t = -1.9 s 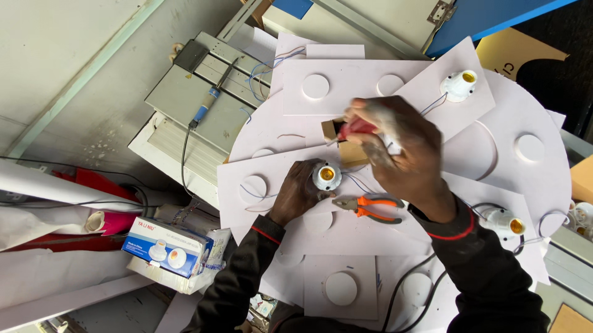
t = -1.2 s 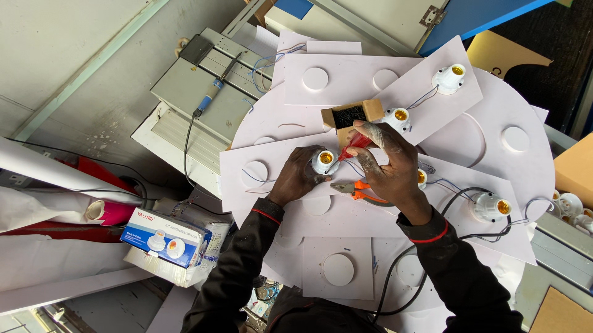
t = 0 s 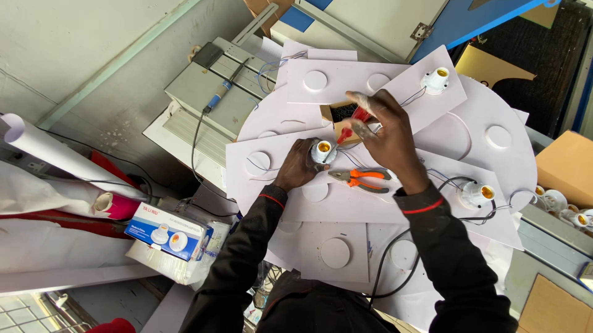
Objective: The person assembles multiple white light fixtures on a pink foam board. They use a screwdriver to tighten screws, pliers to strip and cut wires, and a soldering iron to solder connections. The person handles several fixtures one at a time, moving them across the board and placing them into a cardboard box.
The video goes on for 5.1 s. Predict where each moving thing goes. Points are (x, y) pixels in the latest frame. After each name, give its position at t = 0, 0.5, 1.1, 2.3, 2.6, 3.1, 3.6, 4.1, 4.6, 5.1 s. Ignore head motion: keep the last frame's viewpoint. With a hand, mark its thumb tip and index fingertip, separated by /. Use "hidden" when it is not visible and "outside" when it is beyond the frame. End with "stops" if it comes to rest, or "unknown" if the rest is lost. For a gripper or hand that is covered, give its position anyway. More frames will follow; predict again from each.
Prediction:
red-handled screwdriver: (352, 126) (338, 131) (340, 141) (433, 146) (426, 143) (438, 150) stops
pair of thin blue and brown wires: (260, 168) (260, 168) (260, 168) (260, 168) (260, 168) (292, 151) (286, 148) (292, 136) (294, 138) (283, 140)
left hand: (329, 169)/(320, 143) (330, 169)/(322, 144) (329, 171)/(319, 145) (331, 167)/(320, 143) (327, 168)/(318, 140) (285, 155)/(284, 152) (266, 147)/(270, 145) (273, 129)/(270, 131) (270, 130)/(274, 131) (254, 134)/(255, 133)
right hand: (348, 120)/(348, 93) (335, 126)/(333, 97) (333, 135)/(333, 103) (428, 154)/(431, 138) (427, 161)/(436, 142) (383, 173)/(390, 152) (387, 150)/(402, 128) (403, 149)/(406, 146) (374, 180)/(377, 158) (360, 188)/(361, 172)

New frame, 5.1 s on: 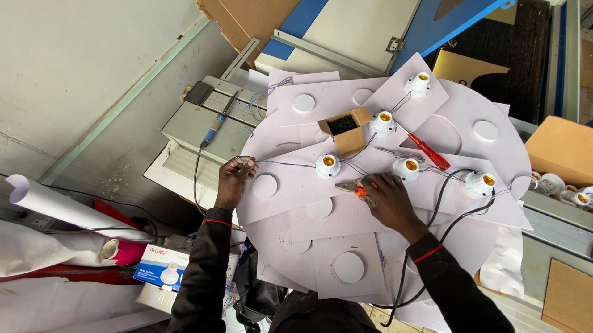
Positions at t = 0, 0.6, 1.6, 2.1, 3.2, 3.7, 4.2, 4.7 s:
orange-handled pliers: (359, 191) (352, 155) (344, 171) (347, 171) (376, 152) (377, 171) (380, 177) (373, 179)
pair of thin blue and brown wires: (281, 163) (292, 164) (316, 157) (323, 161) (345, 157) (347, 162) (345, 164) (340, 164)
left hand: (252, 161)/(254, 160) (274, 157)/(278, 152) (328, 158)/(325, 158) (335, 165)/(334, 165) (352, 151)/(348, 167) (358, 162)/(349, 179) (360, 167)/(349, 182) (361, 170)/(346, 187)
right hand: (362, 198)/(361, 184) (347, 163)/(344, 160) (332, 180)/(334, 179) (332, 178)/(334, 170) (368, 160)/(366, 145) (357, 177)/(351, 173) (361, 186)/(355, 168) (364, 187)/(356, 165)

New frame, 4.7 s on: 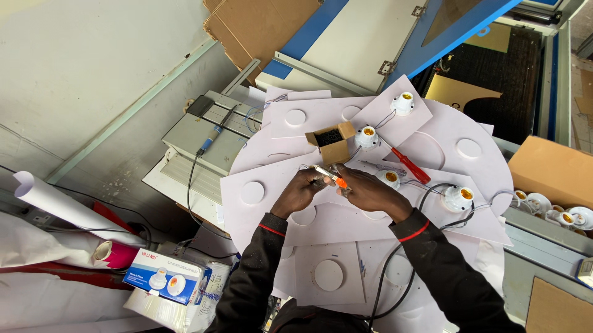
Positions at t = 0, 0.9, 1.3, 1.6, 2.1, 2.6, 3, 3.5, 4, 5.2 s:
orange-handled pliers: (339, 181) (349, 167) (362, 178) stops
pair of thin blue and brown wires: (313, 169) (296, 167) (294, 170) (296, 170) (304, 174) (301, 173) (303, 173) (307, 176) (306, 175) (285, 173)
left hand: (333, 175)/(319, 191) (287, 165)/(293, 174) (292, 169)/(298, 170) (297, 172)/(302, 173) (302, 177)/(302, 177) (304, 177)/(303, 177) (303, 177)/(303, 178) (306, 178)/(306, 180) (305, 178)/(305, 179) (286, 182)/(288, 181)
right hand: (342, 195)/(336, 174) (351, 178)/(349, 162) (321, 176)/(319, 155) (304, 172)/(304, 172) (313, 178)/(311, 175) (307, 176)/(309, 180) (311, 180)/(311, 177) (312, 177)/(310, 181) (312, 176)/(310, 176) (293, 176)/(293, 174)

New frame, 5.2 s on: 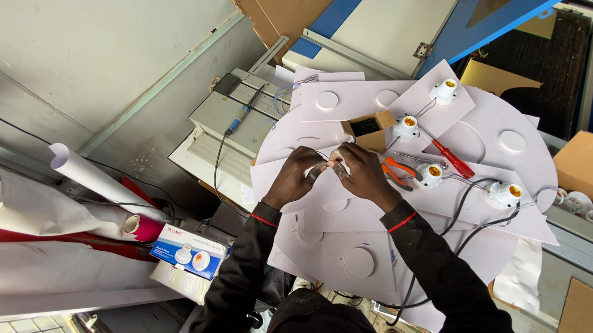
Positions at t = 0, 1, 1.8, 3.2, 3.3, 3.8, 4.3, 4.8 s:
pair of thin blue and brown wires: (324, 159) (331, 157) (367, 168) (285, 150) (281, 151) (280, 156) (284, 165) (336, 185)
left hand: (325, 169)/(327, 168) (331, 157)/(332, 159) (342, 161)/(340, 163) (314, 167)/(308, 167) (314, 166)/(309, 167) (316, 165)/(314, 166) (319, 171)/(319, 168) (309, 188)/(296, 167)
right hand: (332, 163)/(333, 161) (350, 154)/(348, 148) (351, 159)/(348, 158) (319, 163)/(319, 163) (318, 164)/(325, 162) (332, 155)/(333, 161) (327, 167)/(331, 165) (367, 173)/(370, 152)

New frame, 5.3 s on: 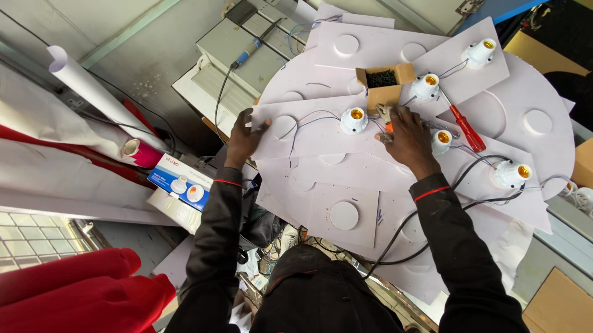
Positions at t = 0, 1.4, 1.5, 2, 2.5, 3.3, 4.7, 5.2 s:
branched pink foam board with lamp holders: (398, 131) (407, 120) (412, 117) (406, 119) stops
white lamp holder with brass socket: (354, 119) (362, 103) stops
pair of thin blue and brown wires: (309, 119) (309, 119) (309, 119) (309, 119) (309, 119) (361, 87) (358, 67) (359, 86)
left hand: (271, 120)/(252, 111) (256, 88)/(253, 73) (265, 76)/(260, 62) (341, 101)/(341, 71) (370, 115)/(372, 86) (336, 99)/(341, 86) (359, 101)/(359, 93) (350, 102)/(353, 96)
right hand: (381, 137)/(391, 114) (442, 142)/(451, 127) (446, 143)/(455, 127) (436, 146)/(444, 128) (433, 144)/(443, 131) (421, 145)/(429, 128) (367, 91)/(364, 92) (365, 95)/(364, 103)

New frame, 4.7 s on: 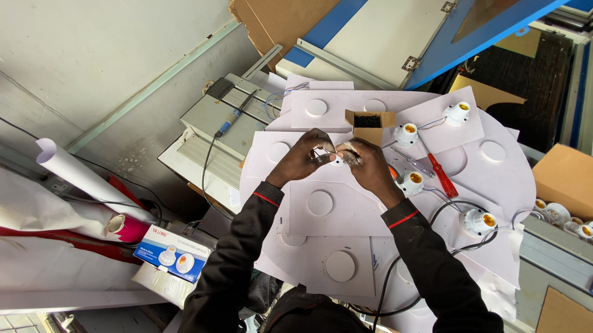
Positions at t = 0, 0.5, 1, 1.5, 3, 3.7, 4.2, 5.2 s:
pair of thin blue and brown wires: (331, 152) (333, 158) (336, 153) (339, 156) (351, 150) (352, 151) (311, 148) (311, 148)
left hand: (336, 160)/(335, 153) (328, 161)/(330, 155) (335, 156)/(334, 157) (335, 157)/(333, 161) (350, 154)/(351, 151) (348, 154)/(348, 154) (417, 157)/(419, 144) (544, 203)/(530, 187)
right hand: (341, 150)/(339, 151) (340, 152)/(341, 159) (343, 154)/(342, 152) (344, 156)/(344, 158) (357, 157)/(356, 153) (358, 149)/(358, 155) (440, 174)/(436, 173) (543, 199)/(547, 196)

